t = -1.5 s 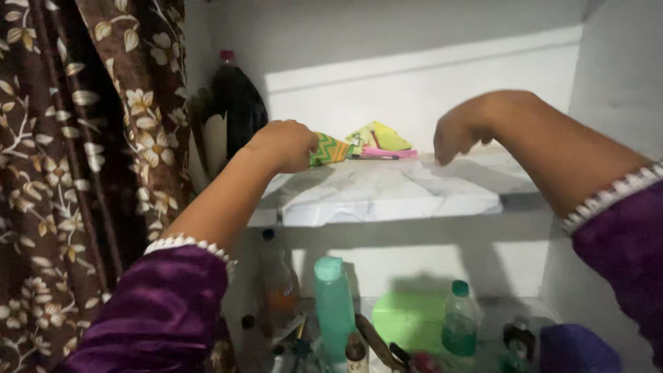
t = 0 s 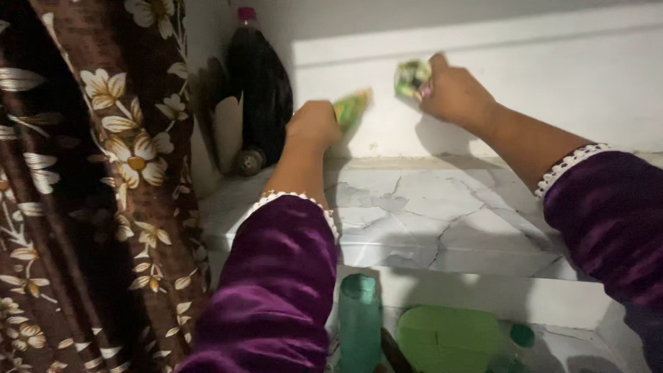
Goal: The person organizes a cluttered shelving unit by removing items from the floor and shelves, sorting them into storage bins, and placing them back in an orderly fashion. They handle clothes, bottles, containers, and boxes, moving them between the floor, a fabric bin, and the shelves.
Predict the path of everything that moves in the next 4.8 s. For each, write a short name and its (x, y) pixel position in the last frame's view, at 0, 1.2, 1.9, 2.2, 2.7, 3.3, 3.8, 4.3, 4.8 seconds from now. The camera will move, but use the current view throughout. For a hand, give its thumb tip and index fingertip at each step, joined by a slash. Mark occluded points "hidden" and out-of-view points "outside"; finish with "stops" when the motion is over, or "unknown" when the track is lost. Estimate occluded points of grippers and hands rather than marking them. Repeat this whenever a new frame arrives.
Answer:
green and orange patterned cloth: (350, 110) (391, 121) (384, 116) (385, 99) (445, 25) hidden hidden hidden hidden
yellow-green paper and pink stick bundle: (413, 80) (388, 62) (369, 74) (376, 71) outside hidden hidden hidden hidden
beige and green folded cardboard packaging: (228, 130) (214, 127) (201, 113) (209, 101) (321, 112) (450, 236) outside hidden hidden
left hand: (341, 139)/(330, 121) (233, 82)/(210, 89) (191, 38)/(194, 66) (209, 52)/(200, 46) (273, 102)/(250, 36) outside/(246, 252) outside outside unknown
right hand: (423, 103)/(431, 73) (382, 98)/(404, 74) (380, 107)/(386, 79) (385, 101)/(395, 80) (447, 30)/outside outside outside unknown

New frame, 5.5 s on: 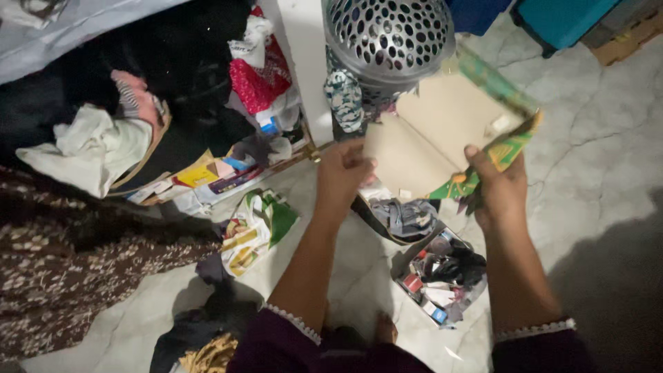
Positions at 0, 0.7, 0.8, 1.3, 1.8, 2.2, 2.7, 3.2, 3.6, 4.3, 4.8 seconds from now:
green and orange patterned cloth: (487, 166) (403, 205) (398, 208) (396, 215) (442, 249) (430, 269) (420, 260) (418, 282) (418, 282) (418, 282) hidden
yellow-green paper and pink stick bundle: hidden hidden hidden (376, 220) (385, 237) (393, 252) (404, 272) (404, 272) (404, 272) hidden hidden
beige and green folded cardboard packaging: (440, 130) (391, 184) (391, 186) (389, 192) (449, 225) (436, 242) (429, 236) (438, 269) (438, 269) (438, 269) hidden
black fabric bin of clothes: (399, 218) (399, 218) (399, 218) (399, 218) (358, 177) (352, 175) (359, 173) (398, 223) stops
left hand: (373, 162)/(370, 144) (372, 197)/(371, 189) (372, 198)/(373, 190) (366, 206)/(368, 200) (362, 229)/(371, 238) (362, 209)/(368, 211) (368, 218)/(365, 221) (360, 212)/(366, 182) (351, 182)/(344, 129) unknown
right hand: (469, 153)/(490, 140) (403, 196)/(408, 196) (401, 199)/(405, 199) (401, 205)/(406, 207) (450, 243)/(445, 242) (436, 257)/(440, 260) (431, 257)/(448, 271) (399, 230)/(416, 214) (410, 193)/(431, 152) unknown

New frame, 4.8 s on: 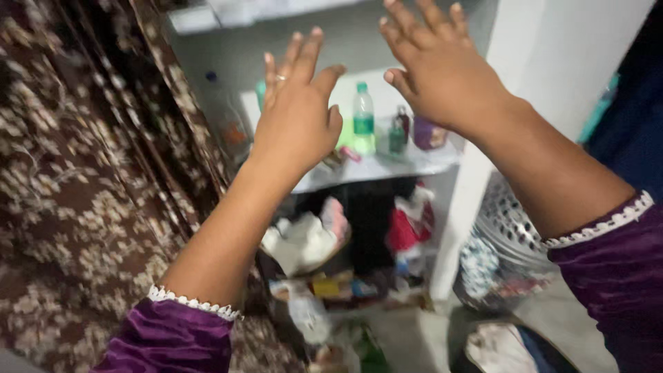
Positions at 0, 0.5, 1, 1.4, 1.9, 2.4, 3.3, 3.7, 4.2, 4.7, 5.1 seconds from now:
pink-capped bottle wrapped in black plastic: hidden outside outside outside outside outside outside outside (350, 47) (482, 163) (657, 283)
small round metal container: hidden hidden outside outside outside outside outside outside (406, 82) (539, 223) outside
left hand: (331, 110)/(341, 69) outside outside outside outside outside outside outside (369, 85)/(357, 63) (468, 223)/(468, 186) (589, 340)/(583, 293)
right hand: (388, 78)/(385, 24) outside outside outside outside outside outside outside (398, 90)/(400, 64) (520, 231)/(530, 186) (651, 325)/outside

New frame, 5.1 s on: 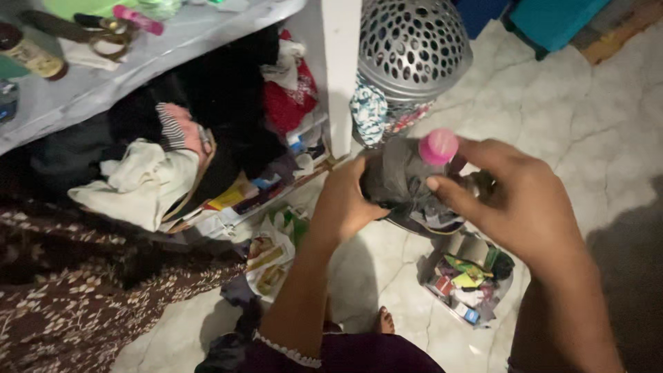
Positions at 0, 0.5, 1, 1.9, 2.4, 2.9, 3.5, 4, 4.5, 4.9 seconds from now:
pink-capped bottle wrapped in black plastic: (406, 181) (384, 201) (349, 215) (338, 196) (338, 196) (338, 196) (338, 196) (338, 196) hidden hidden
small round metal container: (479, 186) hidden hidden (374, 245) hidden hidden (370, 268) hidden hidden hidden
left hand: (393, 208)/(384, 157) (387, 233)/(390, 206) (360, 242)/(362, 232) (343, 259)/(343, 256) (383, 277)/(385, 265) (386, 268)/(388, 252) (380, 221)/(391, 200) (313, 168)/(324, 110) unknown
right hand: (433, 188)/(448, 142) (399, 226)/(413, 207) (358, 235)/(361, 230) (368, 234)/(371, 238) (390, 267)/(400, 262) (395, 268)/(402, 261) (394, 224)/(398, 205) (390, 169)/(390, 124) unknown

